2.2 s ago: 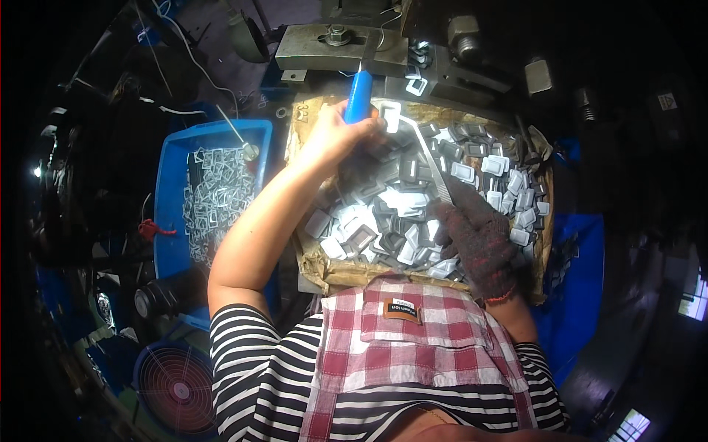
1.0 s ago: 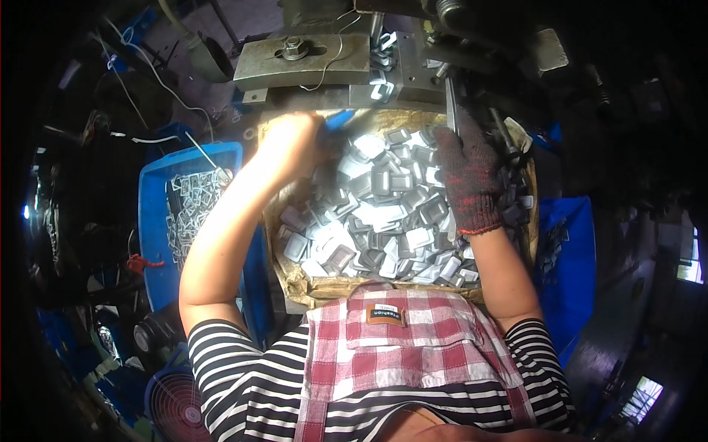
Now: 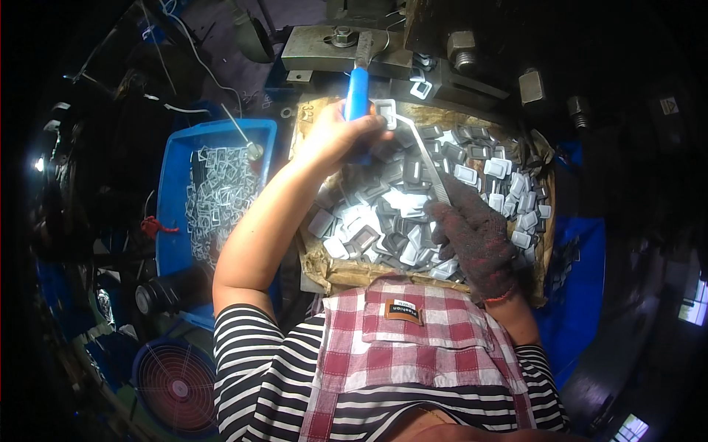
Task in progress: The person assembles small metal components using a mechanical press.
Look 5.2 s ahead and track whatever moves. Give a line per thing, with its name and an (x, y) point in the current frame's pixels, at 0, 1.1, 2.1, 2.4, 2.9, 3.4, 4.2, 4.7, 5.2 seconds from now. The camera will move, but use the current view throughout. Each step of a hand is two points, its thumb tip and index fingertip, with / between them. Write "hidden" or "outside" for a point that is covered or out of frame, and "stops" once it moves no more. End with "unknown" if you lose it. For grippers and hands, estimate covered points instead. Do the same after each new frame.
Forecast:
blue-handled flat metal tool: (358, 91) (389, 85) (352, 119) (349, 118) (348, 110) (394, 86) (368, 115) (360, 89) (360, 95)
bent-tip steel tweezers: (429, 161) (488, 113) (426, 169) (423, 168) (429, 168) (499, 145) (510, 111) (442, 160) (428, 171)
small rectangular metal piece: hidden hidden (383, 112) (380, 110) (374, 101) (477, 96) (473, 70) (473, 70) hidden
small rectangular metal piece: hidden hidden hidden hidden hidden hidden hidden (387, 113) (383, 129)
left hand: (383, 120)/(373, 113) (378, 116)/(367, 94) (361, 116)/(354, 106) (360, 118)/(356, 107) (366, 122)/(363, 111) (394, 102)/(375, 93) (354, 139)/(349, 115) (388, 119)/(375, 108) (379, 131)/(372, 118)
right hand: (439, 210)/(438, 185) (476, 135)/(483, 118) (440, 216)/(437, 188) (443, 220)/(435, 185) (446, 213)/(440, 182) (504, 184)/(499, 158) (506, 129)/(506, 116) (455, 208)/(453, 181) (438, 216)/(437, 191)

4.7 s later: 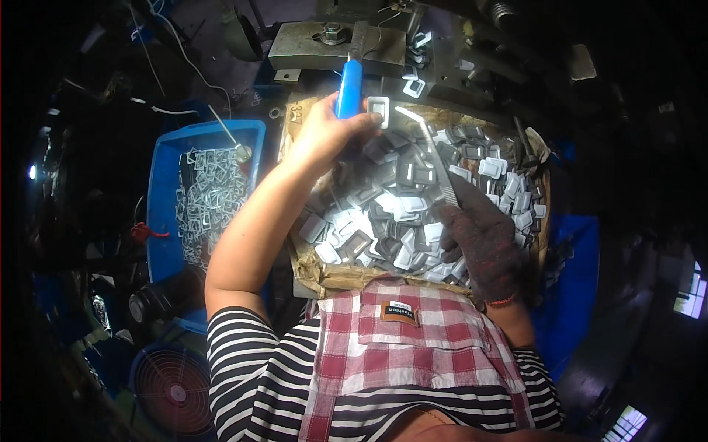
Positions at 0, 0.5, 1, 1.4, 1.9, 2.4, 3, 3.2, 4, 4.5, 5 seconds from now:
blue-handled flat metal tool: (351, 86) (351, 93) (404, 64) (404, 50) (356, 92) (357, 91) (404, 63) (420, 52) (385, 133) (344, 95) (365, 98)
bent-tip steel tweezers: (437, 160) (422, 171) (499, 152) (495, 115) (504, 133) (427, 162) (507, 146) (512, 138) (514, 130) (429, 165) (423, 166)
small rectangular metal piece: (378, 110) (375, 129) (476, 98) (475, 72) (467, 67) hidden hidden hidden hidden hidden hidden
small rectangular metal piece: hidden hidden hidden hidden (361, 119) (384, 115) (484, 98) (489, 88) (467, 66) hidden hidden
small rectangular metal piece: hidden hidden hidden hidden hidden hidden hidden hidden hidden (369, 113) (382, 128)
left hand: (380, 117)/(366, 106) (371, 130)/(363, 116) (389, 81)/(377, 70) (387, 75)/(377, 66) (350, 122)/(344, 109) (382, 116)/(373, 113) (375, 72)/(369, 72) (394, 66)/(391, 68) (379, 156)/(362, 141) (371, 121)/(363, 117) (375, 134)/(367, 125)
right hand: (451, 210)/(448, 181) (434, 218)/(432, 191) (494, 191)/(492, 167) (481, 139)/(487, 117) (490, 167)/(497, 142) (436, 211)/(436, 186) (502, 184)/(498, 169) (508, 171)/(505, 157) (505, 156)/(511, 126) (441, 214)/(441, 186) (436, 215)/(435, 188)

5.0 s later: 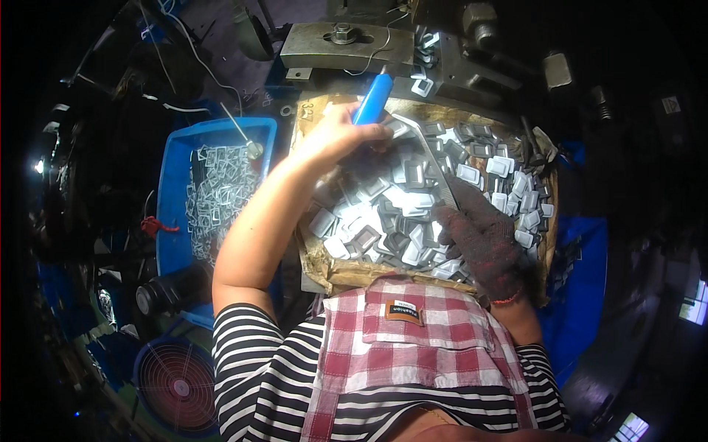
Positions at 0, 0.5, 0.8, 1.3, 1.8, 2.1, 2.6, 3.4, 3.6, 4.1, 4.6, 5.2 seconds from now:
blue-handled flat metal tool: (376, 97) (396, 87) (410, 57) (416, 39) (368, 86) (371, 79) (409, 68) (388, 112) (360, 88) (364, 96) (419, 58) (389, 135)
bent-tip steel tweezers: (434, 165) (443, 165) (513, 144) (509, 151) (460, 161) (446, 160) (528, 142) (525, 117) (488, 149) (436, 167) (508, 149) (500, 108)
small rectangular metal piece: hidden hidden hidden hidden (376, 105) (401, 106) (501, 91) (472, 62) (472, 62) hidden hidden hidden
small rectangular metal piece: hidden hidden hidden hidden hidden hidden hidden hidden (382, 114) (391, 119) (486, 101) (481, 67)
left hand: (386, 132)/(379, 124) (379, 124)/(382, 110) (393, 75)/(384, 64) (400, 62)/(383, 59) (376, 118)/(362, 104) (404, 111)/(388, 102) (393, 88)/(380, 80) (371, 139)/(365, 122) (374, 118)/(364, 108) (392, 122)/(382, 120) (396, 73)/(388, 66) (356, 142)/(377, 119)
right hand: (446, 213)/(445, 187) (461, 229)/(456, 208) (514, 186)/(513, 159) (509, 192)/(510, 168) (466, 204)/(462, 183) (454, 209)/(453, 185) (521, 176)/(521, 150) (515, 142)/(516, 129) (495, 195)/(497, 168) (446, 217)/(446, 187) (505, 191)/(507, 167) (493, 128)/(498, 110)

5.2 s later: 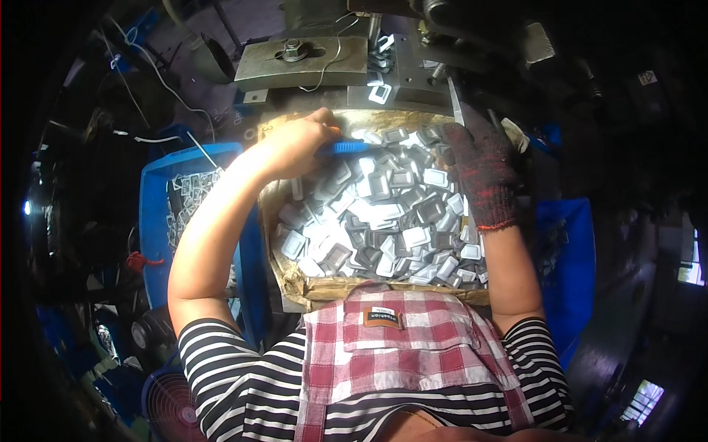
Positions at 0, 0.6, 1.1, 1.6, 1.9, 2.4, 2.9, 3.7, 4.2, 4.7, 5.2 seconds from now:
blue-handled flat metal tool: (350, 147) (324, 97) (328, 103) (355, 78) (378, 56) (341, 129) (319, 99) (370, 60) (348, 160) (324, 98) (310, 106)
bent-tip steel tweezers: (457, 105) (409, 164) (400, 175) (450, 151) (471, 115) (471, 108) (406, 169) (467, 130) (453, 107) (412, 168) (421, 159)
small rectangular metal piece: hidden (356, 118) (352, 138) (412, 106) (445, 75) (433, 63) hidden hidden hidden hidden hidden
small rectangular metal piece: hidden hidden hidden hidden hidden hidden (349, 121) (441, 84) (431, 64) (431, 64) hidden
small rectangular metal piece: hidden hidden hidden hidden hidden hidden hidden hidden hidden (355, 120) (380, 115)
left hand: (318, 158)/(336, 133) (352, 124)/(340, 118) (345, 133)/(342, 122) (352, 101)/(340, 90) (360, 76)/(353, 72) (336, 155)/(319, 141) (352, 128)/(338, 120) (360, 85)/(347, 81) (328, 173)/(329, 149) (351, 128)/(341, 121) (326, 125)/(316, 127)
right hand: (451, 126)/(455, 107) (426, 210)/(424, 184) (416, 223)/(413, 196) (456, 194)/(455, 168) (468, 146)/(469, 119) (457, 132)/(464, 108) (420, 218)/(417, 189) (461, 168)/(460, 144) (445, 130)/(454, 109) (427, 214)/(425, 188) (430, 199)/(428, 170)

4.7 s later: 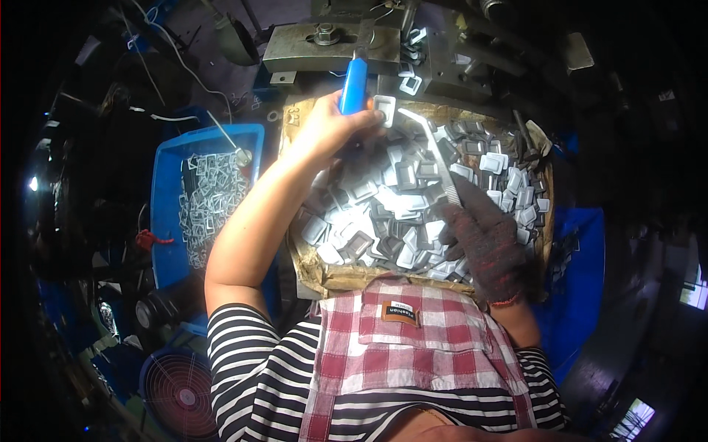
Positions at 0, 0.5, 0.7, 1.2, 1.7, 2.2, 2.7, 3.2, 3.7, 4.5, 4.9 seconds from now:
blue-handled flat metal tool: (354, 84) (339, 91) (365, 82) (409, 42) (414, 130) (337, 81) (360, 87) (417, 51) (359, 109) (341, 93) (342, 93)
bent-tip steel tweezers: (440, 162) (448, 154) (463, 148) (507, 126) (504, 108) (433, 158) (446, 156) (505, 125) (488, 104) (504, 138) (552, 144)
small rectangular metal piece: (384, 109) (410, 106) (427, 100) (480, 79) (462, 60) (462, 60) hidden hidden hidden hidden hidden
small rectangular metal piece: hidden hidden hidden hidden hidden (367, 104) (402, 103) (475, 77) (461, 57) stops
left hand: (380, 116)/(370, 109) (355, 112)/(343, 113) (357, 101)/(345, 93) (386, 61)/(380, 56) (394, 144)/(396, 125) (367, 108)/(354, 101) (376, 106)/(361, 106) (400, 65)/(384, 59) (344, 132)/(345, 109) (379, 114)/(368, 112) (376, 117)/(364, 113)
right hand: (452, 210)/(451, 184) (456, 195)/(455, 166) (469, 189)/(468, 165) (505, 161)/(504, 139) (498, 131)/(500, 106) (445, 205)/(442, 180) (450, 200)/(450, 177) (505, 158)/(502, 134) (481, 129)/(493, 101) (511, 185)/(510, 159) (523, 91)/(518, 86)

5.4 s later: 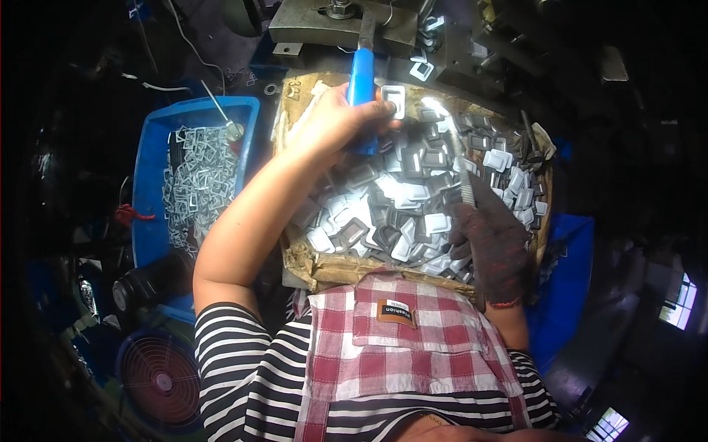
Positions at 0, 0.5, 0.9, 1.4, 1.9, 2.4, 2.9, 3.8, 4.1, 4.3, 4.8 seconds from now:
blue-handled flat metal tool: (362, 75) (360, 79) (381, 74) (427, 22) (362, 80) (369, 73) (381, 80) (410, 104) (356, 63) (367, 67) (369, 71)
bent-tip steel tweezers: (460, 156) (441, 164) (443, 170) (515, 110) (514, 109) (441, 158) (432, 163) (504, 102) (498, 133) (446, 152) (431, 164)
small rectangular metal piece: (393, 102) (384, 118) (401, 126) (496, 61) (478, 55) (478, 55) hidden hidden hidden hidden hidden
small rectangular metal piece: hidden hidden hidden hidden (381, 104) (401, 103) (399, 123) (484, 53) (484, 53) (484, 53) hidden
small rectangular metal piece: hidden hidden hidden hidden hidden hidden hidden hidden (377, 89) (393, 94) (386, 111)
left hand: (394, 106)/(380, 102) (379, 119)/(380, 102) (390, 108)/(383, 95) (396, 45)/(392, 41) (370, 111)/(352, 99) (394, 108)/(378, 100) (384, 113)/(386, 99) (393, 124)/(388, 103) (377, 96)/(363, 82) (396, 98)/(381, 91) (376, 114)/(379, 97)
right hand: (467, 209)/(466, 180) (451, 216)/(449, 184) (458, 219)/(455, 188) (508, 136)/(511, 113) (501, 129)/(507, 111) (445, 209)/(444, 181) (441, 211)/(440, 181) (491, 118)/(500, 96) (494, 178)/(497, 147) (452, 202)/(452, 173) (441, 210)/(436, 182)

